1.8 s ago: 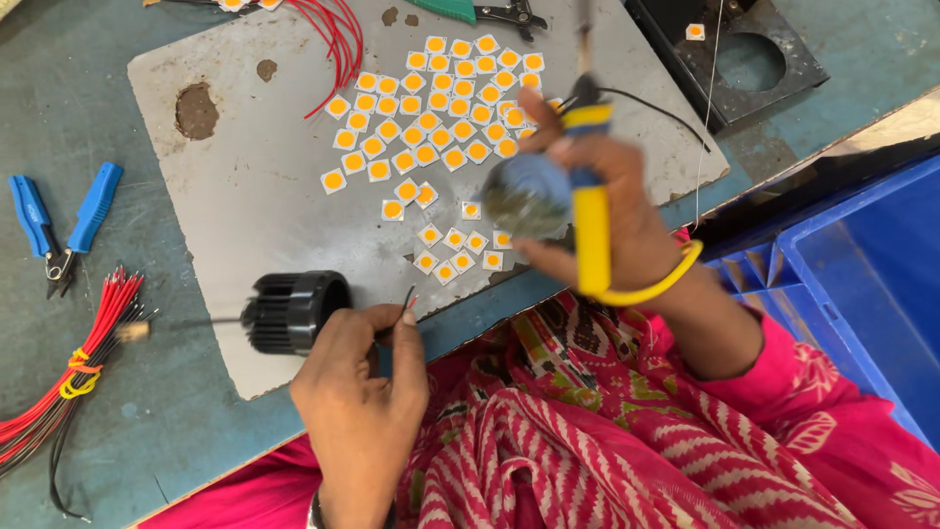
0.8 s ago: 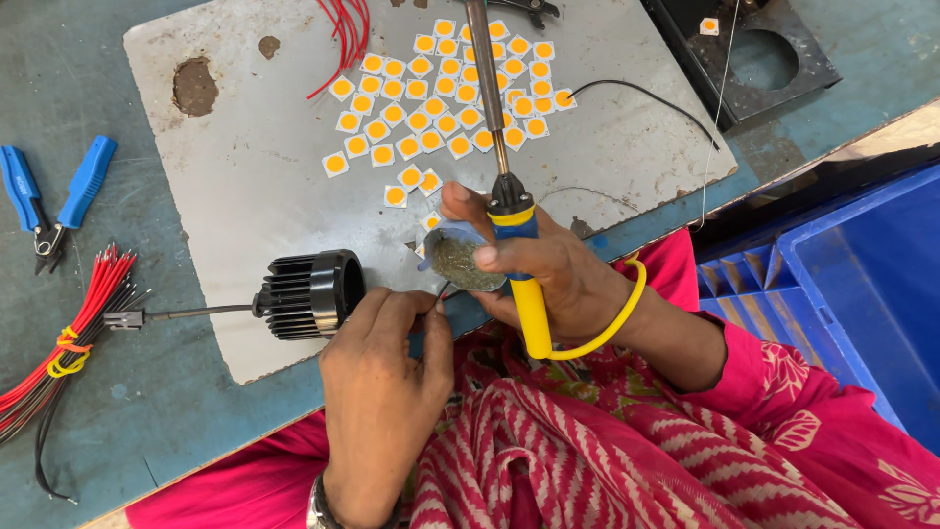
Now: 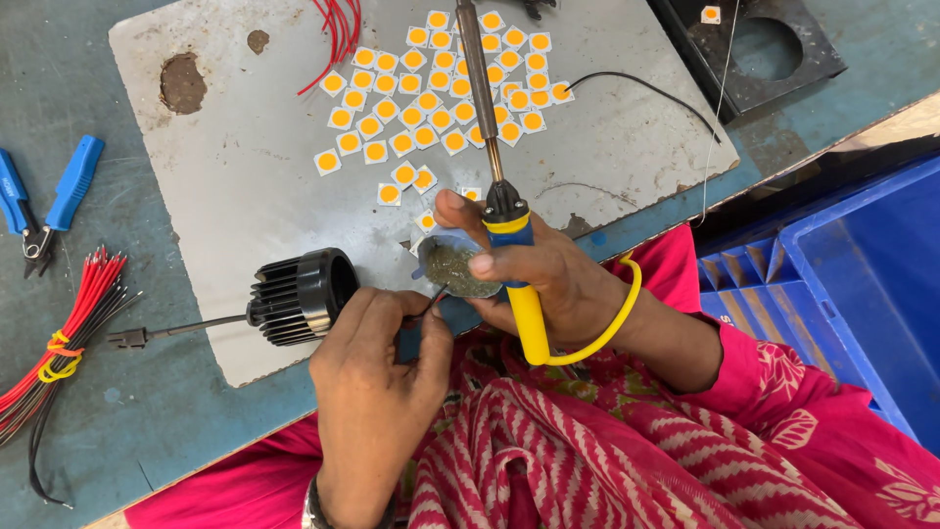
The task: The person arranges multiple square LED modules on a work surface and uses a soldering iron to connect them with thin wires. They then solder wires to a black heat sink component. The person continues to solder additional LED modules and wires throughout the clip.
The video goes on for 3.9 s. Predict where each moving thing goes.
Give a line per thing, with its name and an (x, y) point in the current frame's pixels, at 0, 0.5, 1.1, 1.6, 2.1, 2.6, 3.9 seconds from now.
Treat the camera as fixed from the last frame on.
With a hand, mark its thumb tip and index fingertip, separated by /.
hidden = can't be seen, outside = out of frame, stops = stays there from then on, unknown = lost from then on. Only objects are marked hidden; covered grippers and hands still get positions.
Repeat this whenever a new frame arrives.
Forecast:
yellow and blue soldering iron: (510, 238) (509, 246) (562, 198) (554, 201) (566, 189) (774, 109) (451, 234)
small blue flux cup: (458, 264) (454, 270) (498, 226) (482, 260) (485, 256) (671, 135) (674, 124)
black finned heat sink with cable: (303, 295) (304, 296) (304, 294) (307, 279) (311, 272) (293, 288) (280, 273)
square white and yellow LED module: (441, 260) (441, 260) (441, 260) (441, 260) (441, 260) (441, 260) (421, 276)
left hand: (432, 313)/(422, 308) (434, 313)/(423, 303) (428, 310)/(418, 308) (426, 308)/(420, 302) (426, 311)/(420, 301) (415, 328)/(408, 320) (406, 325)/(398, 316)
right hand: (471, 298)/(478, 266) (471, 302)/(474, 274) (498, 273)/(522, 216) (483, 313)/(522, 224) (485, 306)/(536, 208) (641, 171)/(755, 89) (435, 288)/(417, 262)

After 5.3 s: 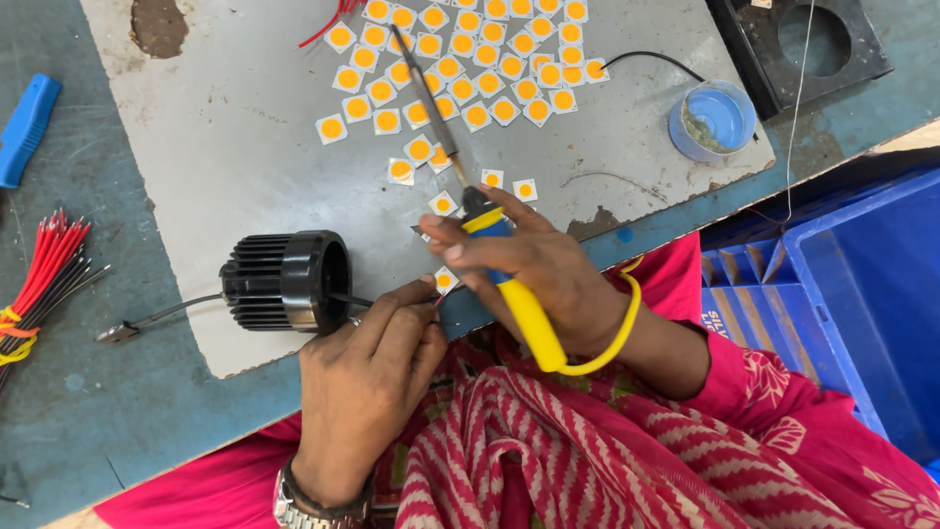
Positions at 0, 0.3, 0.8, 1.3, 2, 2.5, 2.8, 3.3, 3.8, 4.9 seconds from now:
yellow and blue soldering iron: (491, 235) (599, 247) (703, 262) (657, 261) (643, 267) (664, 270) (804, 199) (930, 195) (912, 199) (841, 225)
black finned heat sink with cable: (288, 281) (289, 286) (297, 291) (295, 295) (297, 291) (294, 291) (283, 295) (269, 300) (271, 300) (286, 295)
square white and yellow LED module: (445, 279) (446, 284) (455, 287) (455, 286) (456, 283) (451, 286) (441, 288) (421, 292) (422, 291) (437, 290)
left hand: (433, 323)/(423, 317) (437, 327)/(427, 320) (446, 332)/(433, 325) (444, 332)/(434, 325) (446, 329)/(434, 321) (443, 330)/(430, 320) (429, 331)/(420, 325) (407, 320)/(406, 318) (409, 321)/(409, 319) (421, 326)/(419, 322)
right hand: (465, 273)/(457, 255) (577, 263)/(577, 221) (676, 265)/(669, 238) (621, 263)/(622, 248) (607, 261)/(607, 253) (631, 263)/(631, 250) (789, 180)/(778, 177) (910, 177)/(885, 183) (885, 182)/(871, 180) (807, 214)/(794, 206)

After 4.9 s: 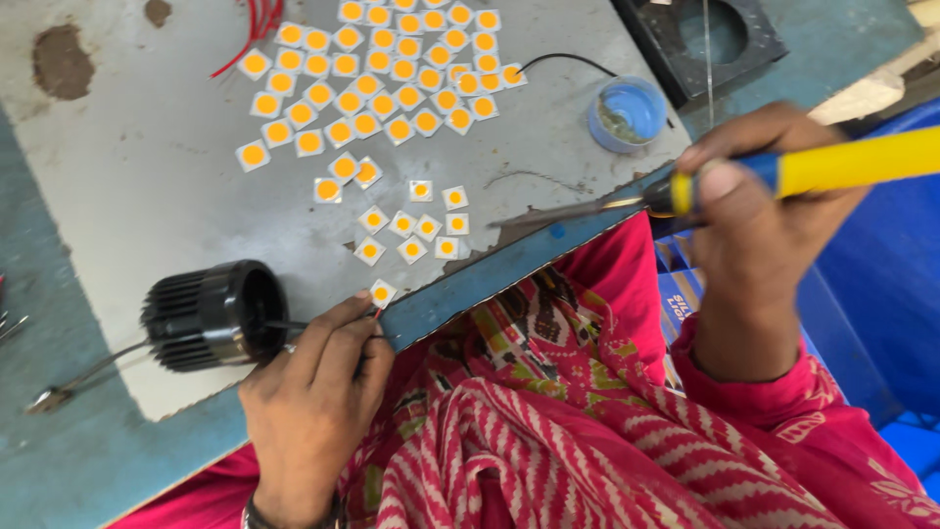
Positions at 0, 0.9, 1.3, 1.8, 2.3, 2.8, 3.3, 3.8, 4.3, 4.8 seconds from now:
yellow and blue soldering iron: (742, 179) (557, 247) (552, 252) (551, 256) (565, 249) (569, 246) (449, 247) (379, 268) (387, 258) (380, 265)
black finned heat sink with cable: (216, 314) (224, 307) (226, 307) (226, 307) (226, 309) (228, 308) (214, 295) (209, 288) stops
square white and yellow LED module: (382, 294) (388, 285) (388, 286) (390, 287) (387, 287) (391, 286) (384, 294) (380, 301) (376, 314) (368, 325)
left hand: (367, 331)/(364, 327) (384, 326)/(372, 323) (384, 325)/(372, 323) (384, 325)/(371, 323) (383, 325)/(371, 323) (386, 325)/(374, 320) (368, 336)/(365, 319) (364, 333)/(360, 313) (355, 310)/(350, 303) (347, 325)/(354, 305)
right hand: (709, 173)/(700, 168) (521, 245)/(522, 237) (518, 247)/(517, 238) (514, 252)/(517, 242) (527, 248)/(529, 236) (536, 259)/(532, 213) (424, 280)/(404, 255) (392, 313)/(352, 295) (393, 320)/(355, 295) (383, 326)/(334, 297)

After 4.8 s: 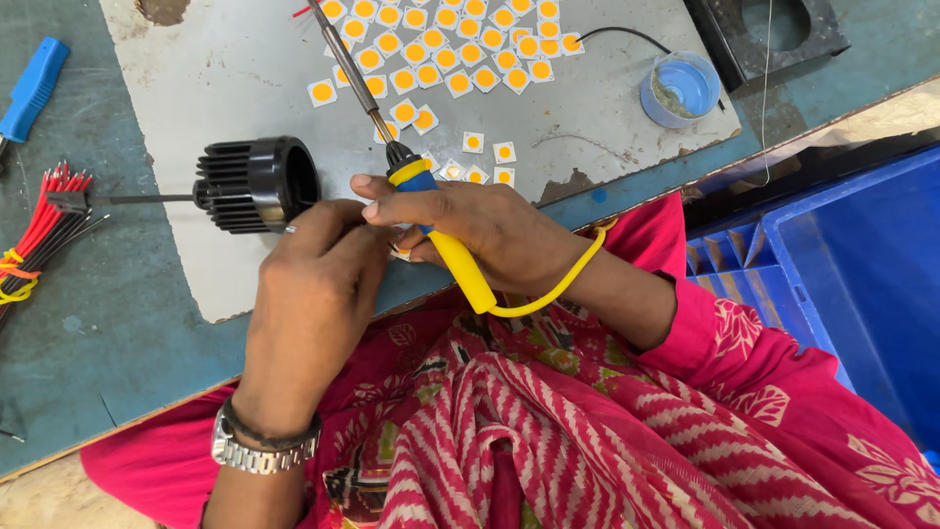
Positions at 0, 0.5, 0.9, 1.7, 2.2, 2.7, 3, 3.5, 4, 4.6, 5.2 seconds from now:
yellow and blue soldering iron: (420, 194) (409, 197) (407, 190) (411, 183) (410, 175) (413, 172) (415, 170) (527, 166) (619, 156) (547, 199) (560, 186)
black finned heat sink with cable: (258, 185) (248, 190) (251, 186) (282, 150) (280, 149) (271, 152) (267, 153) (265, 160) (268, 160) stops
square white and yellow LED module: (401, 251) (389, 251) (389, 240) (373, 235) (371, 231) (372, 227) (372, 225) (377, 229) stops
left hand: (381, 250)/(390, 231) (367, 263)/(380, 239) (367, 265)/(378, 240) (366, 279)/(374, 254) (365, 272)/(362, 255) (362, 268)/(352, 257) (360, 264)/(352, 253) (361, 266)/(357, 247) (364, 263)/(362, 250) (368, 260)/(365, 246) (368, 260)/(367, 245)
right hand: (414, 258)/(375, 213) (397, 260)/(362, 205) (392, 253)/(366, 201) (394, 241)/(369, 191) (388, 236)/(371, 180) (387, 234)/(371, 178) (386, 233)/(374, 178) (497, 198)/(493, 133) (613, 192)/(604, 117) (520, 208)/(513, 188) (532, 187)/(528, 178)

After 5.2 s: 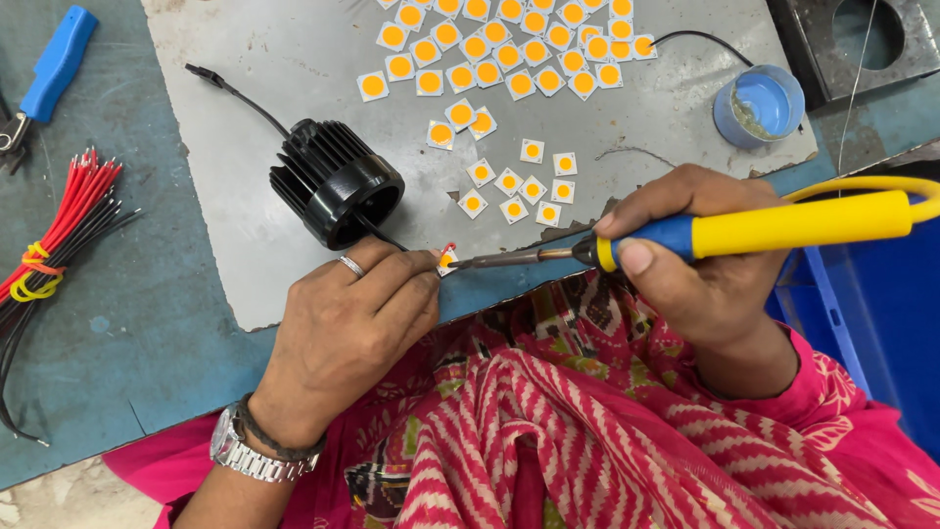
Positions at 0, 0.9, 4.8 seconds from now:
yellow and blue soldering iron: (656, 242) (632, 243) (769, 152)
black finned heat sink with cable: (336, 182) (335, 185) outside
left hand: (428, 294)/(431, 280) (427, 295)/(430, 281) outside
right hand: (626, 242)/(616, 226) (605, 244)/(597, 229) (752, 150)/(760, 116)

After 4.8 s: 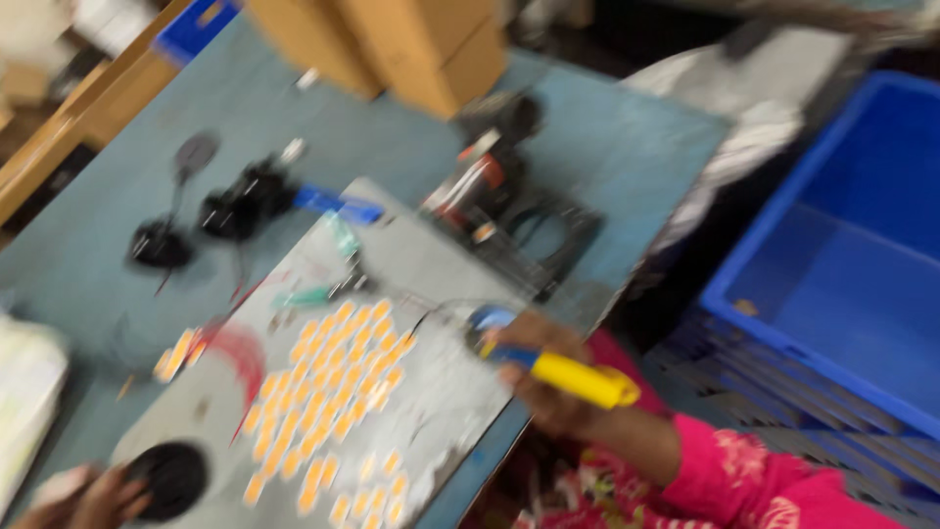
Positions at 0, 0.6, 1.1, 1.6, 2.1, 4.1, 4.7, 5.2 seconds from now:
yellow and blue soldering iron: (526, 360) (471, 343) (434, 331) (497, 376) (563, 336) (566, 356) (571, 329) (573, 324)
black finned heat sink with cable: (164, 480) (295, 153) (371, 159) (410, 172) stops
black finned heat sink with cable: (267, 188) (267, 188) (267, 188) (267, 188) (267, 188) outside outside outside
square white and yellow LED module: hidden (313, 108) (359, 69) (375, 100) (390, 129) hidden hidden hidden
left hand: (115, 457)/(111, 456) (260, 161)/(256, 161) (310, 178)/(298, 152) unknown
right hand: (507, 372)/(501, 338) (481, 352)/(476, 354) (469, 354)/(463, 351) (478, 391)/(472, 355) (551, 357)/(552, 304) (555, 376)/(553, 329) (561, 349)/(566, 305) (563, 344)/(570, 302)

